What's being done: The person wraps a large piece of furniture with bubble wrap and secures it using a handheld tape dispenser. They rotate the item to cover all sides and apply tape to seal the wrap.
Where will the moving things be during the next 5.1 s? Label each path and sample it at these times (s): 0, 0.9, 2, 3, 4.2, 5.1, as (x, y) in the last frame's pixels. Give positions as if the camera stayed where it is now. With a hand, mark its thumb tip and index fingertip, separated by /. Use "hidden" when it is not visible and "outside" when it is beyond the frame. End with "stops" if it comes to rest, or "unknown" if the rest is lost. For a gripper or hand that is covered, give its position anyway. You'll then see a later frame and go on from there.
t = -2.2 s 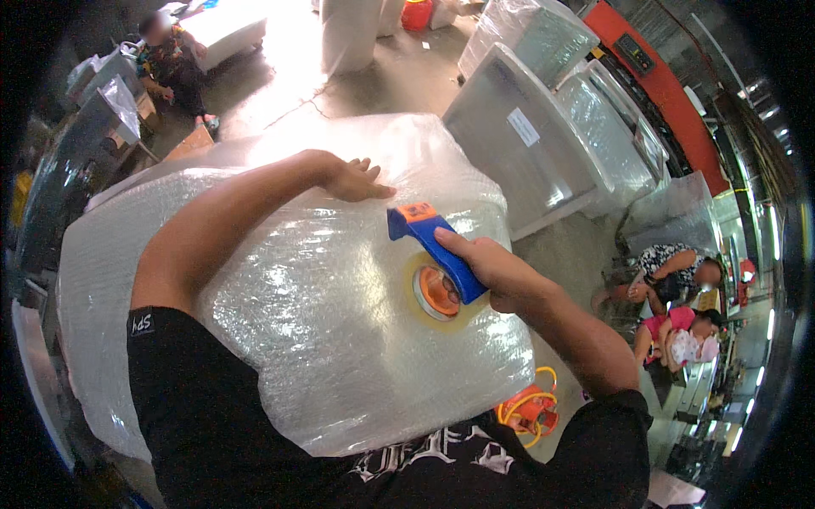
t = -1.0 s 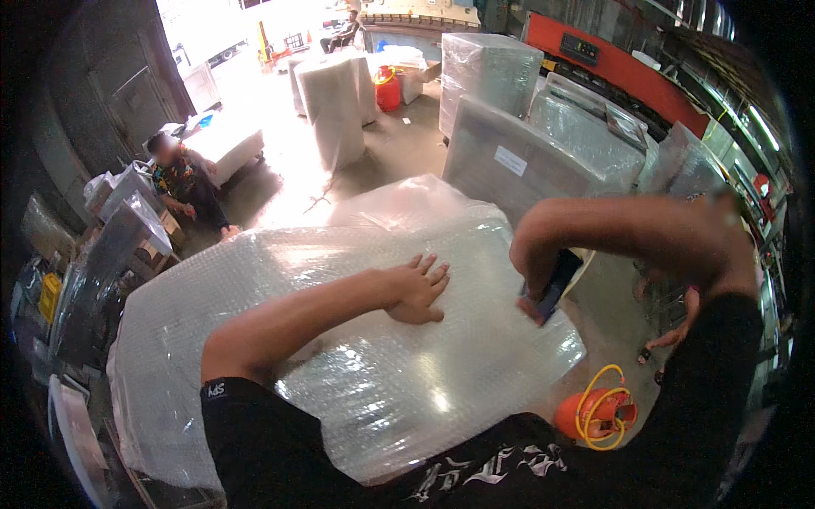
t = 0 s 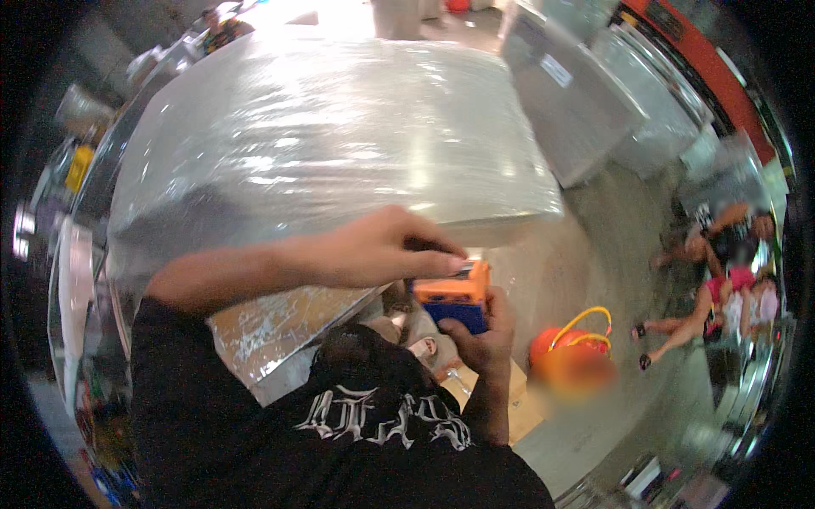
blue and orange tape dispenser: (455, 296) (454, 227) (442, 235) (406, 294) (424, 267) (471, 254)
left hand: (461, 264)/(459, 261) (444, 62)/(425, 64) (382, 236)/(389, 169) (391, 276)/(421, 254) (390, 299)/(412, 273) (418, 296)/(424, 284)
right hand: (436, 320)/(469, 292) (458, 221)/(447, 236) (455, 215)/(436, 238) (403, 288)/(410, 296) (423, 273)/(434, 271) (473, 261)/(476, 262)

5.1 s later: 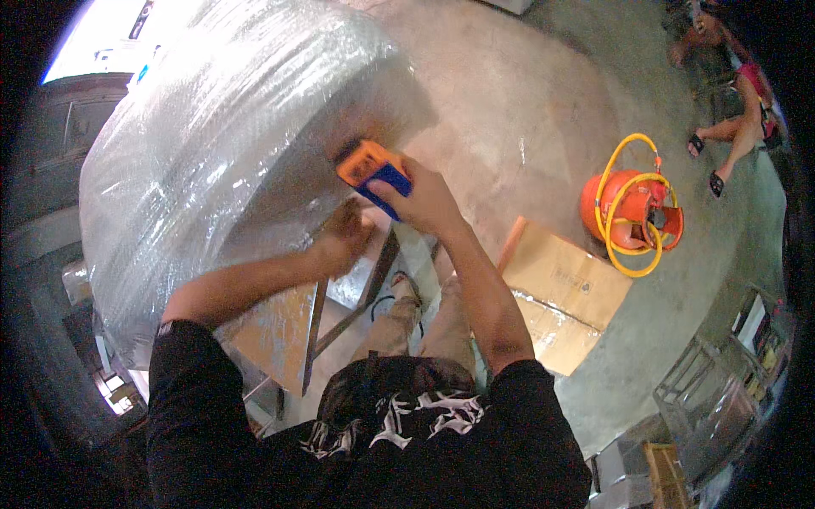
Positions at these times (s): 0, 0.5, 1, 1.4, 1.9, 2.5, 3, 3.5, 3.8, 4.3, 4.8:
blue and orange tape dispenser: (376, 174) (429, 225) (493, 325) (343, 332) (245, 370) (216, 357) (247, 362) (277, 365) (233, 327) (176, 265) (142, 214)
left hand: (370, 248)/(373, 228) (401, 172)/(401, 157) (432, 321)/(442, 306) (270, 407)/(273, 400) (257, 449)/(256, 441) (208, 390)/(209, 384) (216, 350)/(217, 334) (227, 332)/(229, 326) (187, 334)/(200, 336) (121, 354)/(119, 351) (99, 311)/(100, 308)
right hand: (376, 184)/(398, 174) (431, 199)/(422, 211) (482, 304)/(479, 312) (321, 334)/(333, 332) (236, 376)/(241, 365) (211, 366)/(219, 361) (244, 335)/(255, 337) (262, 358)/(277, 364) (240, 351)/(257, 357) (175, 315)/(189, 315) (140, 224)/(149, 220)

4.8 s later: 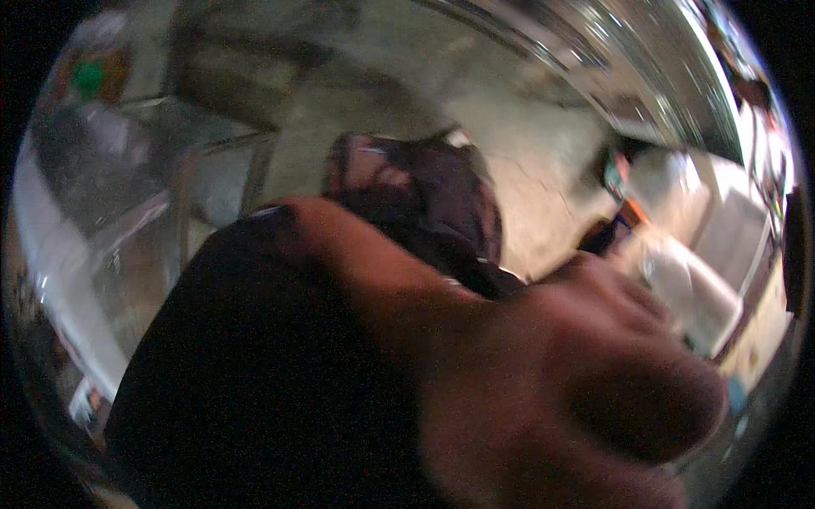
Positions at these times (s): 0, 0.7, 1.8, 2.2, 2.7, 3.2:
blue and orange tape dispenser: (615, 229) (730, 61) (689, 14) (689, 14) (689, 14) hidden
right hand: (607, 229)/(589, 233) (716, 67)/(722, 79) unknown

